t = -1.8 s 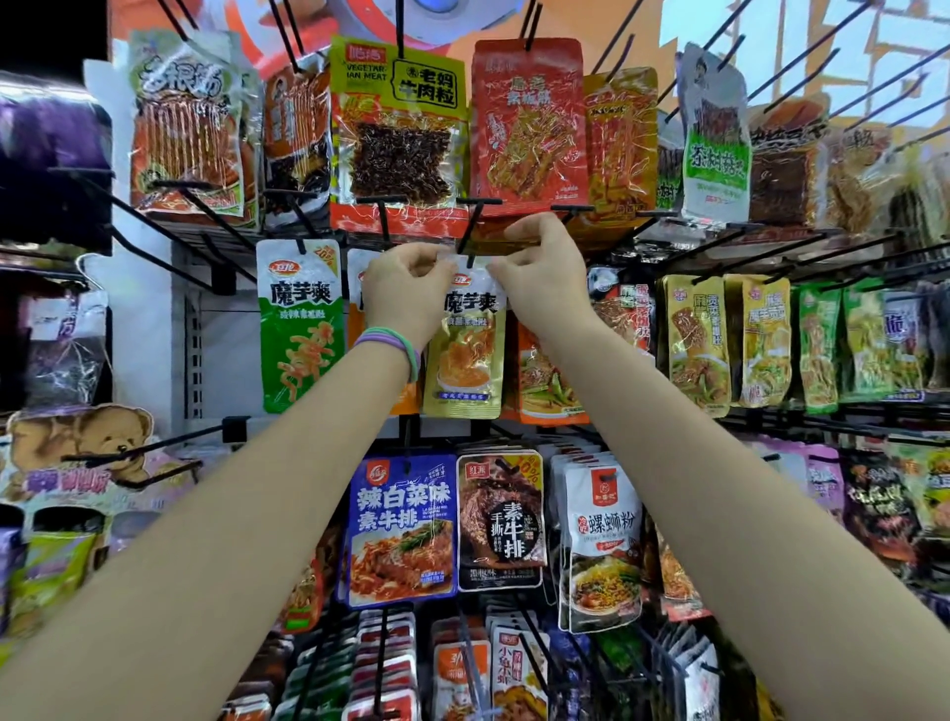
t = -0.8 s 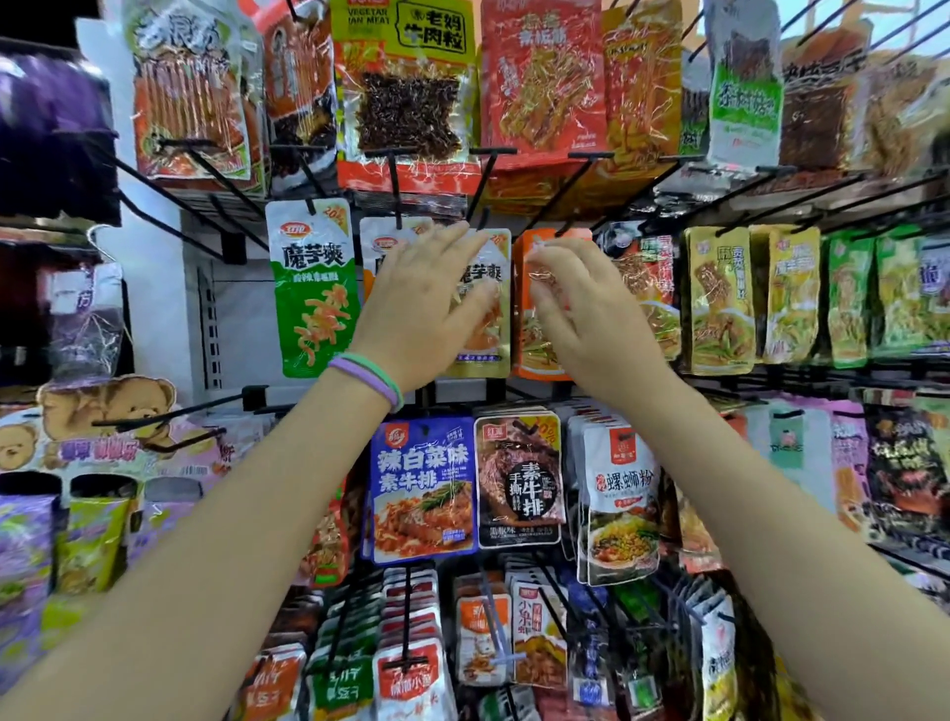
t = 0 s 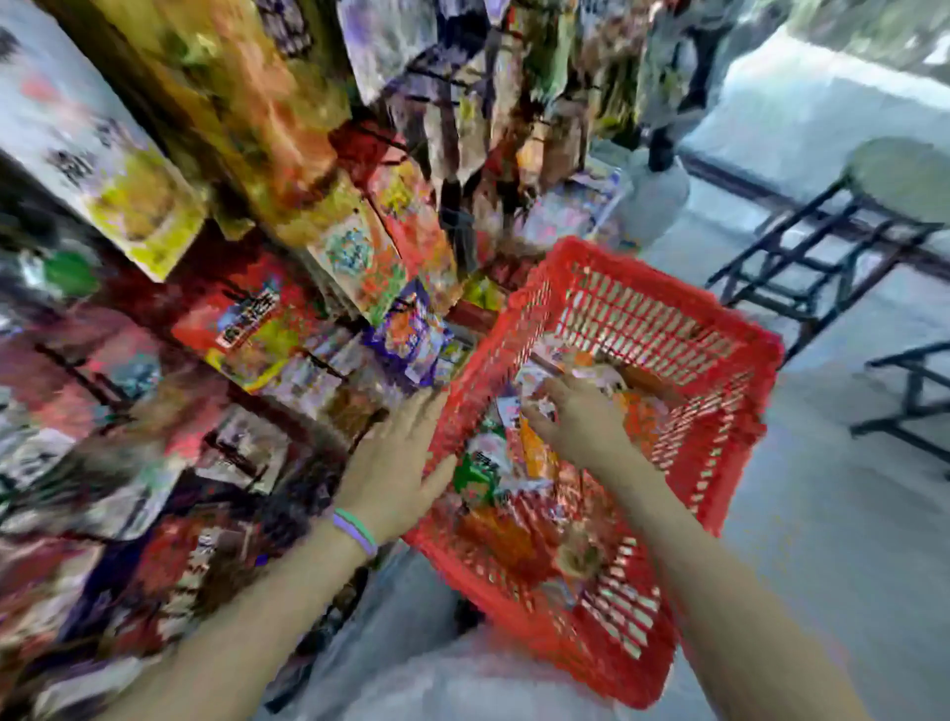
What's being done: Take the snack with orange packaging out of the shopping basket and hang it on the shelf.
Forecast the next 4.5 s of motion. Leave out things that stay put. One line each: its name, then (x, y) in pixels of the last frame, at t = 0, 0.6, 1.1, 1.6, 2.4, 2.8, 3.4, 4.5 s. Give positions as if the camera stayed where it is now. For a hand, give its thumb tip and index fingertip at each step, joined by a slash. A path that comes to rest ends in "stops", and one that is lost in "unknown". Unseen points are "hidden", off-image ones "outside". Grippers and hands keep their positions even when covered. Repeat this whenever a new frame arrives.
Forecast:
orange snack packet: hidden hidden (628, 406) (627, 416) (546, 403) (581, 382) (539, 421) (523, 449)
left hand: (448, 453)/(434, 405) (491, 433)/(470, 364) (498, 434)/(478, 369) (494, 434)/(476, 371) (498, 437)/(478, 371) (498, 435)/(476, 370) (499, 434)/(473, 365) (468, 492)/(442, 418)
right hand: (525, 404)/(542, 396) (551, 420)/(597, 399) (540, 405)/(583, 401) (571, 422)/(610, 408) (545, 420)/(566, 420) (573, 397)/(587, 405) (565, 427)/(586, 398) (535, 457)/(564, 419)

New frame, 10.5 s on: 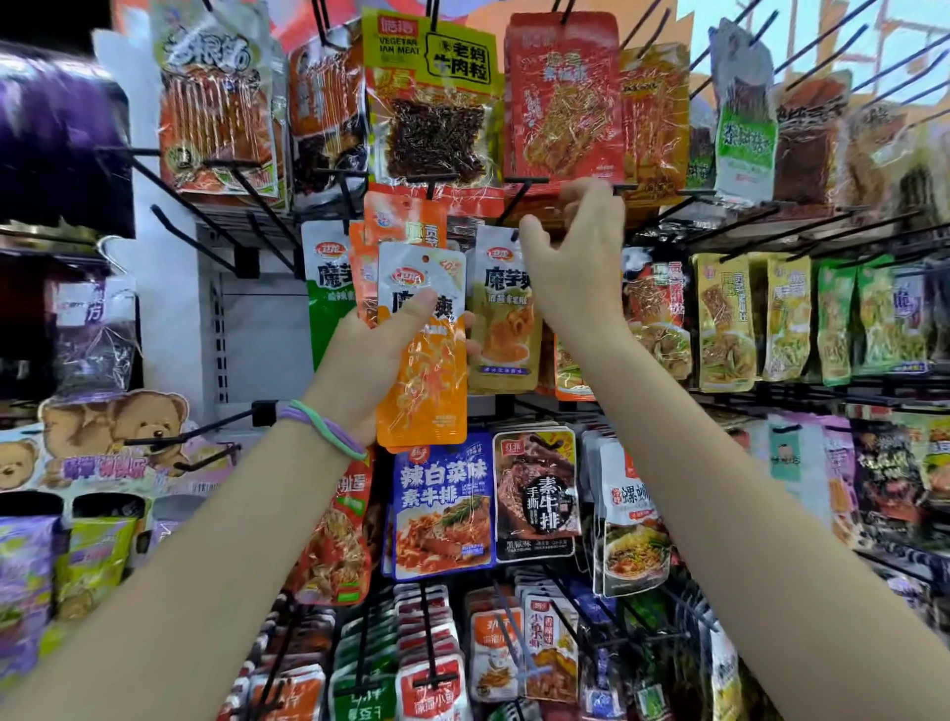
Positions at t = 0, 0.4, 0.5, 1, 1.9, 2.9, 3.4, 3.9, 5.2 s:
orange and white konjac pouch: (422, 346) (448, 341) (462, 332) (491, 343) (447, 311) (426, 311) stops
orange snack packet: (365, 290) (388, 295) (393, 306) (342, 355) (333, 348) (336, 357) (453, 334) (615, 310) (566, 325)
orange snack packet: (405, 226) (415, 218) (414, 228) (330, 239) (318, 229) (318, 232) (411, 217) (517, 291) (607, 314)
orange snack packet: hidden hidden hidden (277, 276) (267, 254) (266, 263) (367, 292) (491, 356) (495, 331)
left hand: (432, 295)/(439, 305) (440, 271)/(452, 298) (435, 285)/(452, 306) (353, 294)/(377, 317) (341, 286)/(366, 316) (332, 298)/(380, 319) (416, 286)/(427, 293) (523, 290)/(542, 308) (510, 297)/(522, 307)
right hand: (533, 214)/(549, 210) (439, 332)/(450, 306) (450, 326)/(457, 293) (475, 270)/(477, 292) (425, 233)/(436, 243) (449, 228)/(452, 206) (419, 322)/(435, 296) (608, 229)/(598, 280) (602, 235)/(585, 265)

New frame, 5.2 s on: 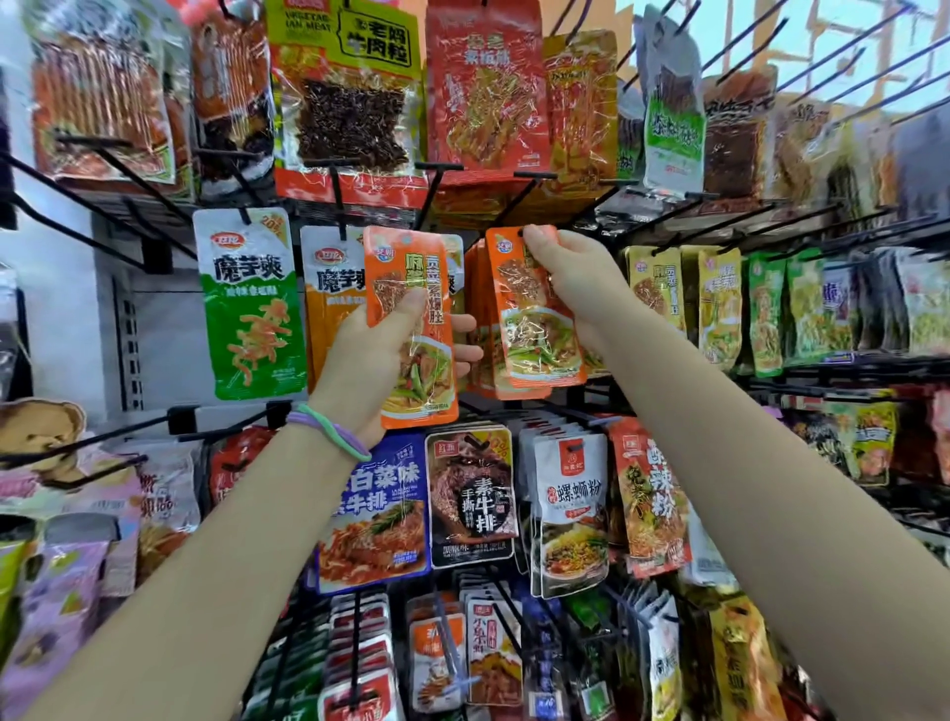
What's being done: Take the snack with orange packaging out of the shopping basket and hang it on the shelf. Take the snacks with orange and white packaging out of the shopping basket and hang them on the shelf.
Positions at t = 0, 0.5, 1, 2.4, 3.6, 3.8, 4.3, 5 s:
orange snack packet: (534, 308) (540, 341) hidden hidden hidden hidden hidden hidden
orange snack packet: (411, 327) (489, 319) (530, 317) hidden hidden hidden hidden hidden
left hand: (424, 290)/(441, 301) (495, 290)/(497, 297) (536, 312)/(506, 238) outside outside outside outside outside
right hand: (525, 226)/(512, 257) (501, 243)/(502, 265) (526, 242)/(530, 254) outside outside outside outside outside

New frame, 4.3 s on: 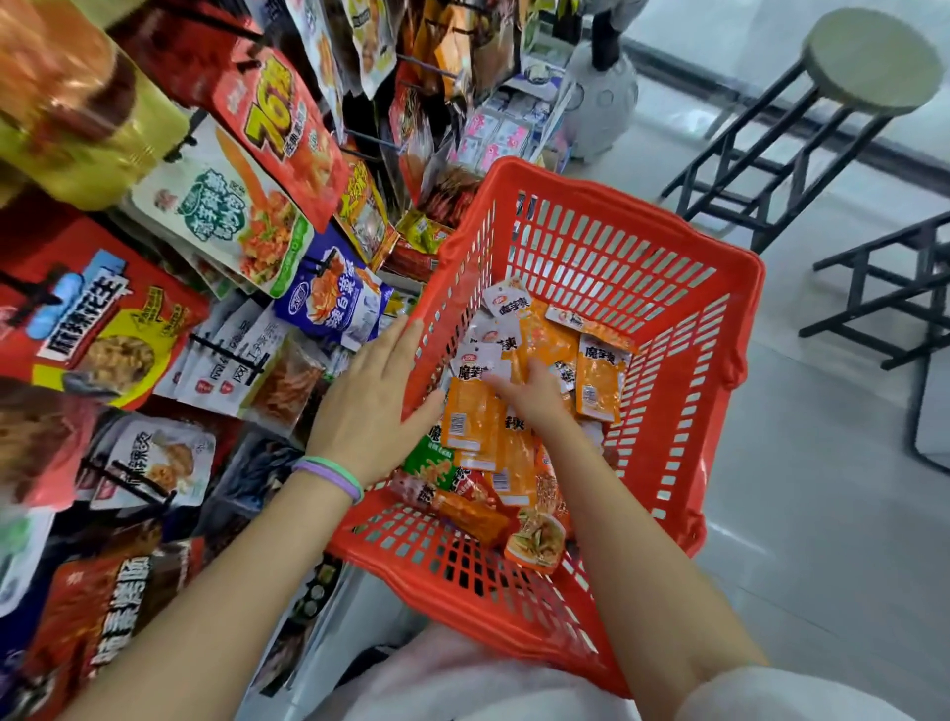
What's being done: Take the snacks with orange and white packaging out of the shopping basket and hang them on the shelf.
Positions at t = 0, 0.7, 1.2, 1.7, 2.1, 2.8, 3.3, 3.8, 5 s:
bunch of orange and white konjac pouches: (490, 398) (503, 373) (478, 402) (462, 409) (431, 366) (409, 360) (474, 397) (468, 405) (466, 401)
orange and white konjac pouch: hidden hidden hidden (546, 347) (546, 347) (546, 347) (546, 347) (534, 329) (518, 318)
left hand: (441, 385)/(413, 315) (469, 383)/(438, 315) (475, 362)/(464, 362) (451, 366)/(461, 350) (401, 330)/(386, 321) (391, 334)/(400, 356) (450, 368)/(484, 365) (484, 368)/(487, 367) (477, 377)/(476, 376)
right hand: (487, 371)/(527, 355) (509, 354)/(516, 335) (481, 368)/(477, 346) (476, 336)/(466, 331) (482, 412)/(526, 421) (567, 352)/(537, 383) (485, 373)/(485, 369) (548, 325)/(562, 302) (514, 344)/(537, 334)

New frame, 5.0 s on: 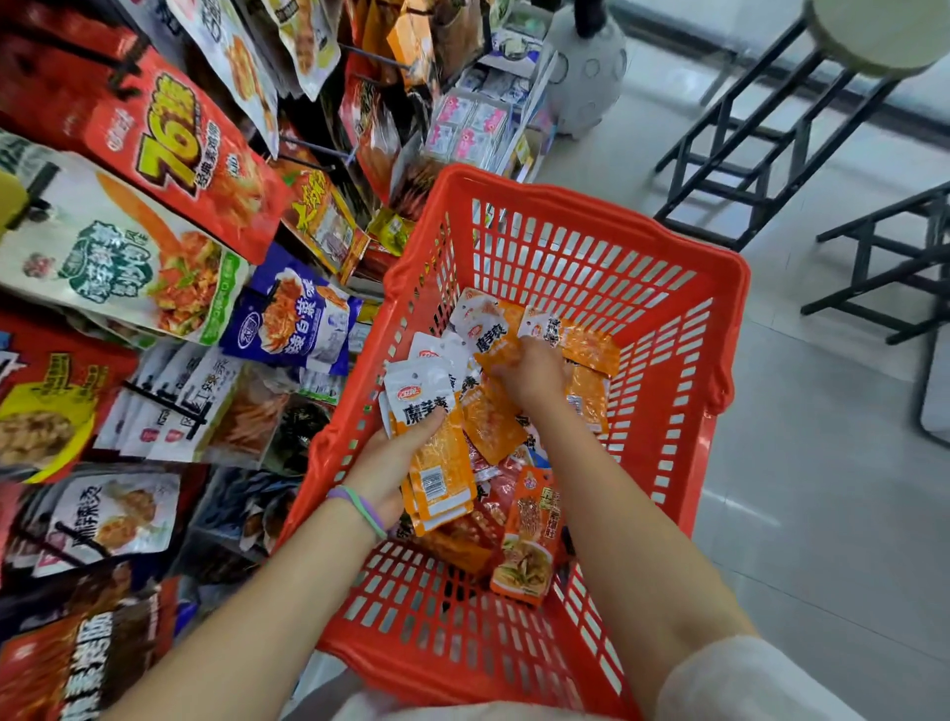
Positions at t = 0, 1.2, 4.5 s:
right hand: (490, 362)/(516, 349) (490, 351)/(514, 325) unknown

